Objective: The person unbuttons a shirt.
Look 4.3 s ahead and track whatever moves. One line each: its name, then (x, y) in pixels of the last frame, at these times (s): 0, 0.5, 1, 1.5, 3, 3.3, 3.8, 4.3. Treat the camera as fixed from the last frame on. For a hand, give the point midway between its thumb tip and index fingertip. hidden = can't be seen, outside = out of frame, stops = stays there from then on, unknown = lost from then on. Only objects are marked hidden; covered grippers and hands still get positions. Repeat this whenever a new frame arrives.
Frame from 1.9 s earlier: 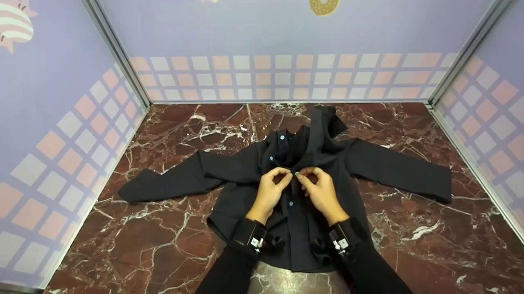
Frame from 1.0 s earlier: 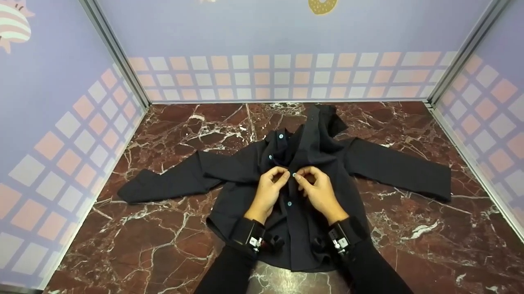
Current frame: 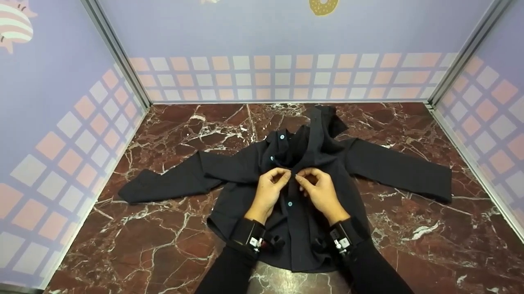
left hand: (289, 169) (291, 171) (281, 164) (267, 156) (289, 169) stops
right hand: (294, 172) (294, 172) (301, 167) (319, 159) (300, 166) (296, 172) stops

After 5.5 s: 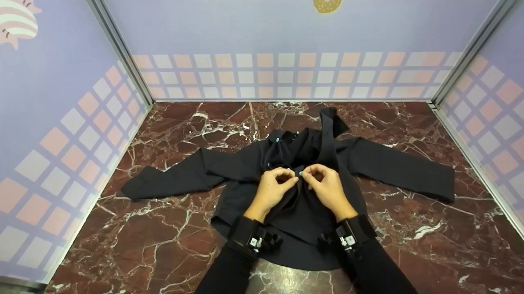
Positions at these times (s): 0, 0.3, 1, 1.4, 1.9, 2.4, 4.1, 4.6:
left hand: (295, 174) (295, 173) (295, 173) (294, 172) (294, 173) (281, 166) (262, 146) (243, 121)
right hand: (300, 170) (300, 172) (298, 174) (297, 174) (296, 177) (309, 170) (333, 142) (346, 115)

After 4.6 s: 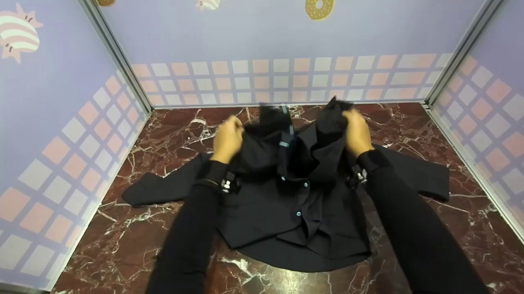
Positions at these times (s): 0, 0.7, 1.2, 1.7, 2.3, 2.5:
black button-up shirt: (295, 188) (296, 197) (296, 197) (296, 191) (294, 174) (293, 164)
left hand: (240, 126) (251, 180) (262, 153) (268, 143) (243, 96) (242, 72)
right hand: (340, 117) (320, 171) (310, 148) (308, 125) (330, 84) (327, 65)

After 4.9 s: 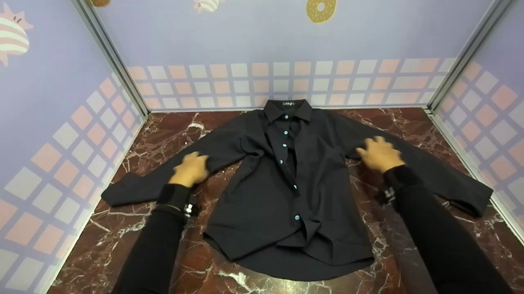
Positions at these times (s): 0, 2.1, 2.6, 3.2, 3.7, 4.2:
black button-up shirt: (292, 181) (298, 188) (296, 189) (295, 190) (292, 192) (290, 190)
left hand: (206, 161) (259, 227) unknown
right hand: (355, 144) (317, 220) (305, 243) (333, 193) (328, 197) (327, 195)

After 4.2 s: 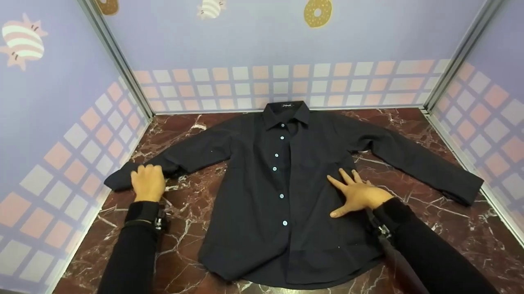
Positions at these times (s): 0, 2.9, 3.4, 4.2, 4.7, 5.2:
left hand: (156, 168) (175, 194) (175, 195) unknown
right hand: (325, 192) (396, 150) (455, 160) (419, 184) (420, 181) unknown

